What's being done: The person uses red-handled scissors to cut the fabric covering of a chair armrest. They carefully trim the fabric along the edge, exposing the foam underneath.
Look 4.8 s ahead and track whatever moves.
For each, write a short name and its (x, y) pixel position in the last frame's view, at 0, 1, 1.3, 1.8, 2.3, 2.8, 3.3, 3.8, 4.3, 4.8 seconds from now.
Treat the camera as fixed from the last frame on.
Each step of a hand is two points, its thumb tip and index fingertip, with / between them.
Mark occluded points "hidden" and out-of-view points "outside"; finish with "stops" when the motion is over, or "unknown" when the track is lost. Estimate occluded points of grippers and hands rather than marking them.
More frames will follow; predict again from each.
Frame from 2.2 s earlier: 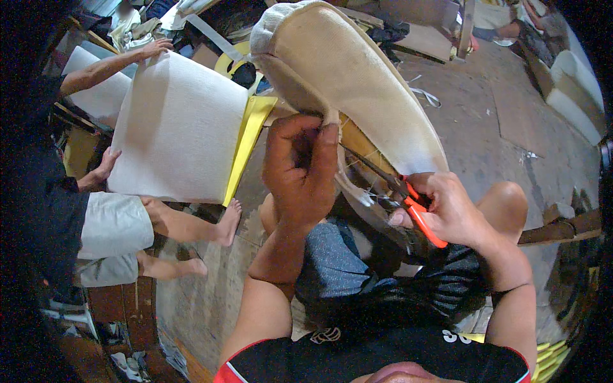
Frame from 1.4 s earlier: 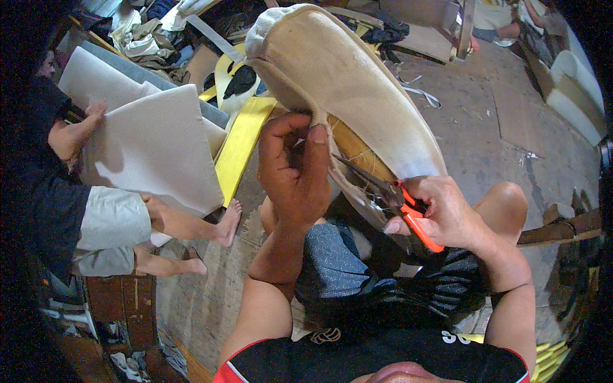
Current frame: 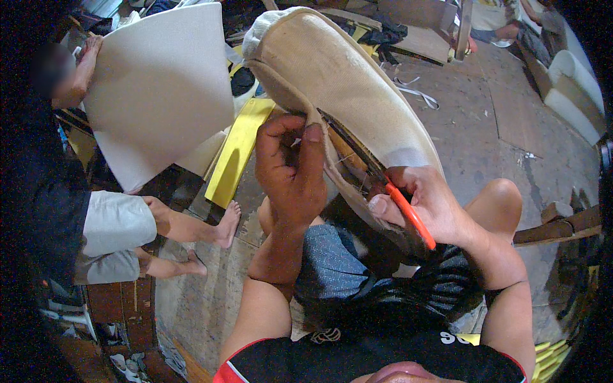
red-handled scissors: (384, 179) (385, 180) (394, 177) (391, 184) (392, 185) (399, 185) (394, 184) (388, 186) (390, 184) (393, 183)
left hand: (317, 129)/(300, 122) (321, 131)/(303, 120) (328, 127)/(311, 117) (327, 131)/(313, 120) (328, 130)/(315, 120) (334, 130)/(320, 120) (313, 133)/(301, 121) (315, 131)/(305, 120) (321, 132)/(308, 120) (315, 129)/(303, 113)
right hand: (368, 207)/(394, 205) (367, 207)/(384, 200) (375, 203)/(389, 199) (372, 212)/(391, 205) (373, 218)/(392, 204) (383, 218)/(395, 201) (379, 210)/(392, 202) (372, 211)/(395, 213) (372, 205)/(388, 206) (375, 209)/(399, 213)

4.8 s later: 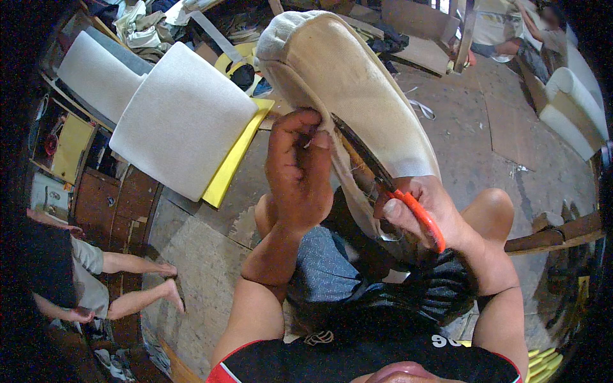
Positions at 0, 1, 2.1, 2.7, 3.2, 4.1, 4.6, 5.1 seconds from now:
left hand: (322, 131)/(311, 114) (326, 134)/(319, 120) (332, 136)/(322, 121) (329, 136)/(319, 120) (331, 138)/(324, 124) (322, 136)/(318, 115) (332, 139)/(328, 122) (329, 134)/(319, 117)
right hand: (375, 213)/(397, 218) (377, 208)/(401, 200) (377, 207)/(402, 200) (376, 211)/(393, 203) (370, 206)/(393, 195) (377, 209)/(388, 209) (371, 207)/(393, 197) (378, 202)/(413, 191)

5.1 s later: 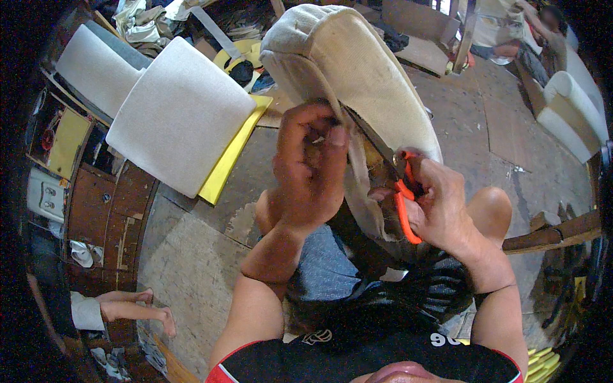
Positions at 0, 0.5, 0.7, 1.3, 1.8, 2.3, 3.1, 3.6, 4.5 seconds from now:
red-handled scissors: (397, 178) (396, 180) (397, 182) (401, 179) (398, 186) (400, 181) (406, 181) (399, 175) (429, 171)
left hand: (338, 128)/(329, 110) (319, 113)/(321, 109) (326, 116)/(325, 110) (336, 120)/(332, 120) (324, 118)/(326, 115) (335, 123)/(333, 120) (329, 119)/(330, 118) (338, 123)/(335, 120) (304, 108)/(303, 106)
right hand: (384, 198)/(419, 188) (379, 204)/(390, 206) (377, 207)/(390, 206) (381, 201)/(401, 187) (379, 209)/(397, 212) (378, 205)/(398, 189) (386, 202)/(398, 188) (382, 196)/(404, 178) (405, 186)/(410, 182)

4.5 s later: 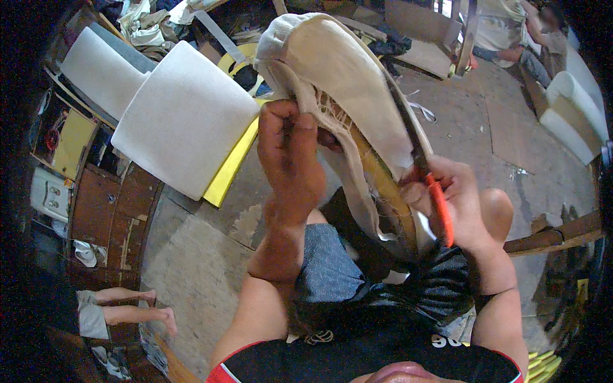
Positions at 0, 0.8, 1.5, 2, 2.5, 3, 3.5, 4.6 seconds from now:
red-handled scissors: (426, 172) (398, 175) (402, 173) (404, 179) (402, 183) (410, 179) (400, 184) (401, 183)
beige fabric-covered armrest: (358, 132) (371, 131) (368, 131) (370, 133) stops
left hand: (304, 112)/(304, 110) (337, 129)/(336, 127) (333, 118)/(323, 113) (319, 109)/(323, 115) (330, 115)/(328, 120) (327, 115)/(328, 118) (328, 116)/(328, 119) (328, 118)/(333, 122)
right hand: (403, 187)/(409, 184) (380, 197)/(395, 194) (381, 195)/(396, 189) (391, 200)/(399, 212) (383, 208)/(402, 194) (388, 202)/(411, 194) (381, 210)/(394, 198) (379, 207)/(399, 200)

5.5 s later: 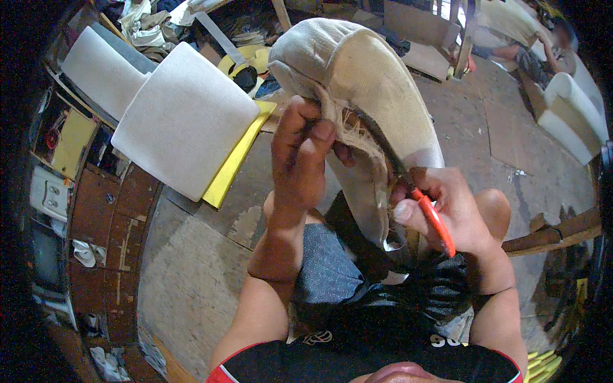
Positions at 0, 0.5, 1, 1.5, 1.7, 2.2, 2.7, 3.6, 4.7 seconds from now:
red-handled scissors: (412, 188) (402, 181) (414, 175) (405, 178) (405, 176) (415, 171) (422, 165) (440, 58) (430, 119)
beige fabric-covered armrest: (371, 134) (372, 135) (370, 133) (371, 135) (370, 135) (371, 134) (369, 128) (372, 111) (400, 157)
left hand: (323, 120)/(326, 120) (335, 121)/(334, 122) (324, 116)/(331, 117) (335, 122)/(336, 121) (339, 123)/(339, 124) (326, 119)/(330, 107) (316, 109)/(320, 106) (316, 105)/(321, 106) (400, 168)/(403, 157)
right hand: (393, 206)/(411, 200) (379, 203)/(395, 196) (390, 199)/(405, 200) (385, 202)/(402, 189) (388, 198)/(410, 183) (389, 198)/(404, 189) (403, 190)/(416, 177) (410, 62)/(418, 56) (417, 125)/(423, 112)

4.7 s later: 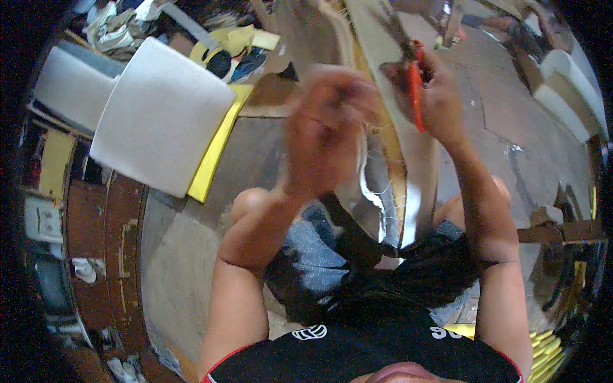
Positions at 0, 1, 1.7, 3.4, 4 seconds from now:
red-handled scissors: (411, 57) (422, 37) (405, 50) (300, 15) (358, 12)
beige fabric-covered armrest: (378, 110) (360, 89) (365, 87) (329, 105) (309, 78)
left hand: (367, 110)/(370, 96) outside/(522, 373) unknown
right hand: (394, 66)/(400, 52) (405, 52)/(406, 38) (389, 44)/(397, 28) (309, 51)/(317, 28) outside/(356, 25)

